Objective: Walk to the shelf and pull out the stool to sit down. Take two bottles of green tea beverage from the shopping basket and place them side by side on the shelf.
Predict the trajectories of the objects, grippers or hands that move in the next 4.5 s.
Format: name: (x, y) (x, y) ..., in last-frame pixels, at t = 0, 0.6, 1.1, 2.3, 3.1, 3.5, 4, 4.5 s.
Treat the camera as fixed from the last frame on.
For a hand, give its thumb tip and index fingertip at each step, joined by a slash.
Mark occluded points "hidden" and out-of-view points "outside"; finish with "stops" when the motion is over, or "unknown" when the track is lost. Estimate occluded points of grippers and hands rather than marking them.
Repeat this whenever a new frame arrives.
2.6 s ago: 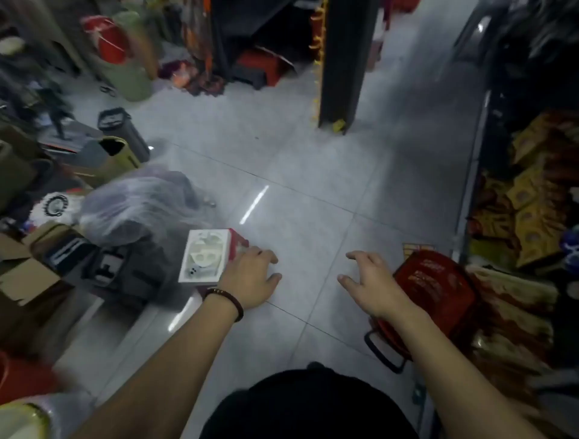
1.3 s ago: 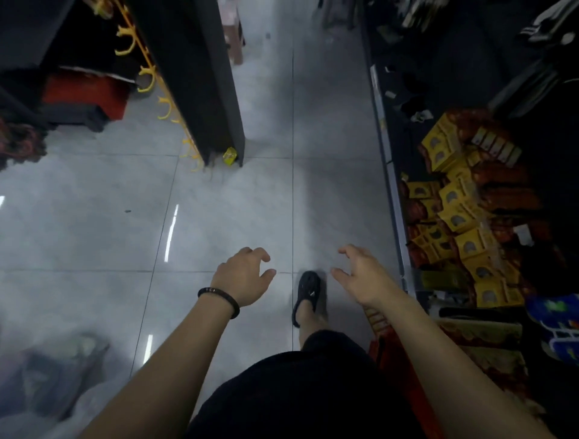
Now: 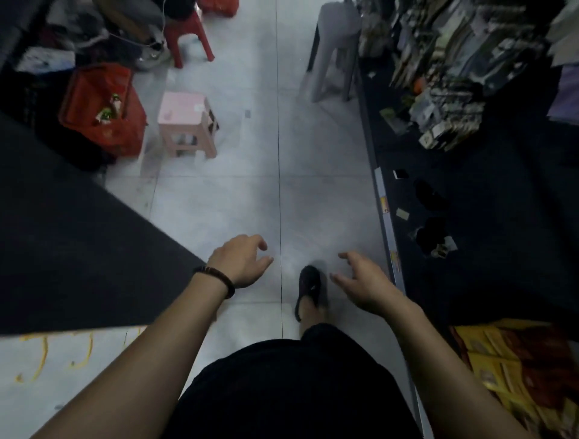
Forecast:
left hand: (273, 256)/(264, 247) (247, 98)/(238, 101) (209, 20)/(205, 30) outside outside (43, 5)/(47, 13) (77, 67)/(78, 74) (101, 96)/(102, 102)
right hand: (331, 273)/(340, 254) (296, 83)/(300, 82) (249, 21)/(255, 22) outside outside outside/(50, 3) (80, 57)/(79, 62) (102, 91)/(97, 96)

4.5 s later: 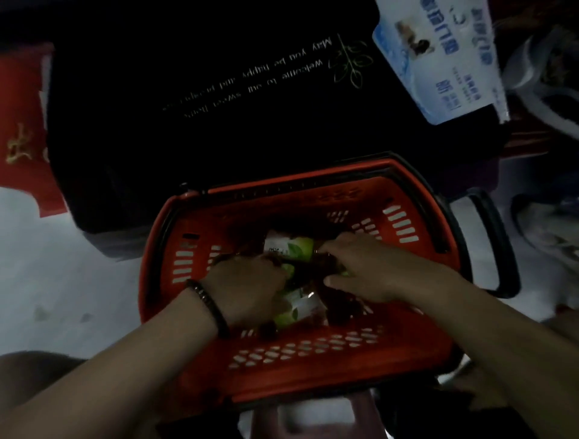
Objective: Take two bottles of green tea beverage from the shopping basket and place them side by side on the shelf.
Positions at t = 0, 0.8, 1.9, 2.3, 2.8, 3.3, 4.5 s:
green tea bottle: hidden hidden (263, 324) (187, 292) (196, 293) (240, 334) (202, 281)
green tea bottle: hidden hidden hidden (272, 275) (250, 300) (302, 299) (315, 241)
left hand: (294, 291)/(286, 280) (280, 351)/(256, 332) (283, 323)/(271, 282) (227, 276)/(200, 250) (231, 284)/(206, 261) (275, 298)/(268, 282) (224, 226)/(252, 210)
right hand: (324, 277)/(318, 246) (336, 320)/(341, 273) (286, 261)/(285, 257) (279, 292)/(287, 262) (257, 277)/(269, 274) (313, 213)/(312, 229) (305, 211)/(312, 189)

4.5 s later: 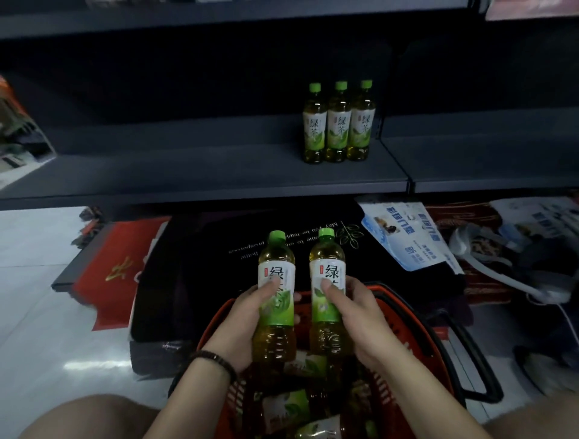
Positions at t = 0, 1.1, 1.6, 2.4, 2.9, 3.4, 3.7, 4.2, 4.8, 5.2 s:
green tea bottle: (276, 297) (262, 140) (265, 142) (274, 134) (272, 134) (268, 137) stops
green tea bottle: (327, 293) (304, 149) (296, 141) (302, 134) (297, 132) (291, 136) stops
green tea bottle: hidden hidden hidden hidden hidden hidden (323, 357) (323, 357) (319, 358) (312, 343)
left hand: (284, 281)/(292, 290) (268, 135)/(258, 124) (273, 155)/(259, 137) (278, 145)/(262, 134) (274, 153)/(255, 143) (308, 228)/(300, 222) (313, 337)/(304, 324) (307, 391)/(294, 385) (301, 397)/(287, 394) (310, 376)/(301, 381)
right hand: (322, 283)/(326, 278) (287, 151)/(300, 133) (280, 155)/(291, 141) (288, 147)/(302, 141) (290, 152)/(304, 146) (311, 209)/(322, 198) (333, 310)/(339, 298) (347, 385)/(351, 355) (322, 380)/(331, 363) (316, 367)/(320, 362)

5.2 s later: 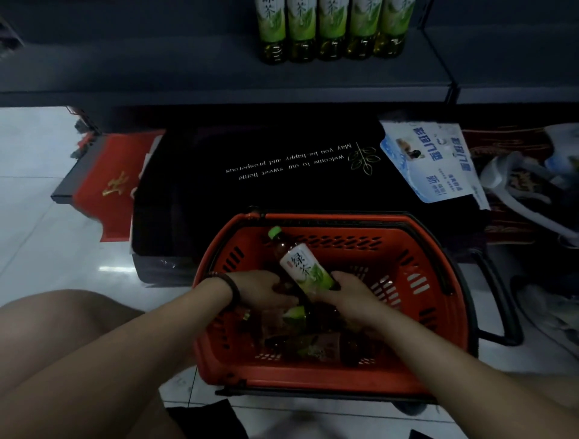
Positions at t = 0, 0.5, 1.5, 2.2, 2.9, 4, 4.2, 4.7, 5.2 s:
green tea bottle: (305, 270) (284, 252) (253, 240) (288, 162) (292, 152) (201, 15) (193, 13) (202, 11) (205, 7)
green tea bottle: hidden hidden (290, 297) (349, 164) (356, 160) (258, 8) (245, 6) (235, 10) (235, 2)
left hand: (300, 301)/(290, 304) (296, 257)/(293, 253) (268, 235)/(264, 239) (302, 154)/(302, 155) (315, 143)/(309, 144) (217, 31)/(203, 4) (206, 21)/(192, 1) (215, 27)/(198, 6) (220, 27)/(202, 4)
right hand: (307, 293)/(312, 288) (295, 268)/(289, 288) (278, 317)/(288, 300) (342, 169)/(333, 168) (347, 169)/(340, 155) (238, 15)/outside (229, 17)/outside (223, 29)/(242, 6) (230, 25)/(250, 14)

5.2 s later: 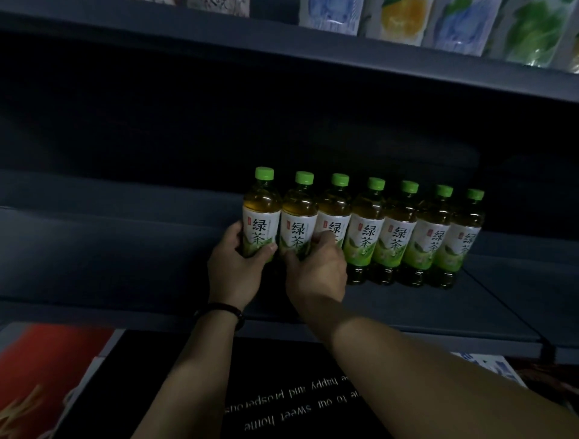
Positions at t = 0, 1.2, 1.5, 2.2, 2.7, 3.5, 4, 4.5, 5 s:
green tea bottle: (260, 224) (279, 272) stops
green tea bottle: (298, 227) (319, 276) stops
left hand: (275, 247)/(257, 221) outside outside outside unknown
right hand: (289, 248)/(312, 239) outside outside outside unknown

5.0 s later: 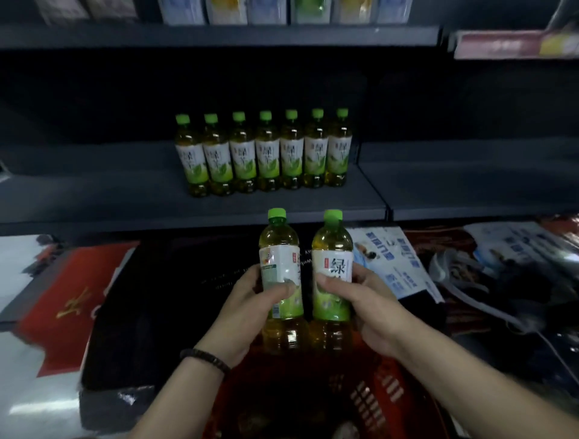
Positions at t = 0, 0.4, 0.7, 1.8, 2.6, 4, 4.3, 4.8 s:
green tea bottle: (281, 281) (277, 280) (287, 257) (345, 160) (345, 175) stops
green tea bottle: (332, 281) (323, 276) (333, 253) (384, 158) (381, 173) stops
green tea bottle: hidden hidden hidden hidden hidden outside outside (271, 407)
left hand: (294, 289)/(287, 266) (308, 279)/(286, 268) (305, 265)/(294, 243) (356, 167)/(346, 152) (308, 298)/(312, 299) outside/(250, 427) outside (291, 408)/(280, 393)
right hand: (317, 283)/(317, 269) (314, 287)/(311, 269) (325, 271)/(328, 243) (378, 170)/(389, 153) (347, 270)/(350, 265) outside outside (298, 416)/outside

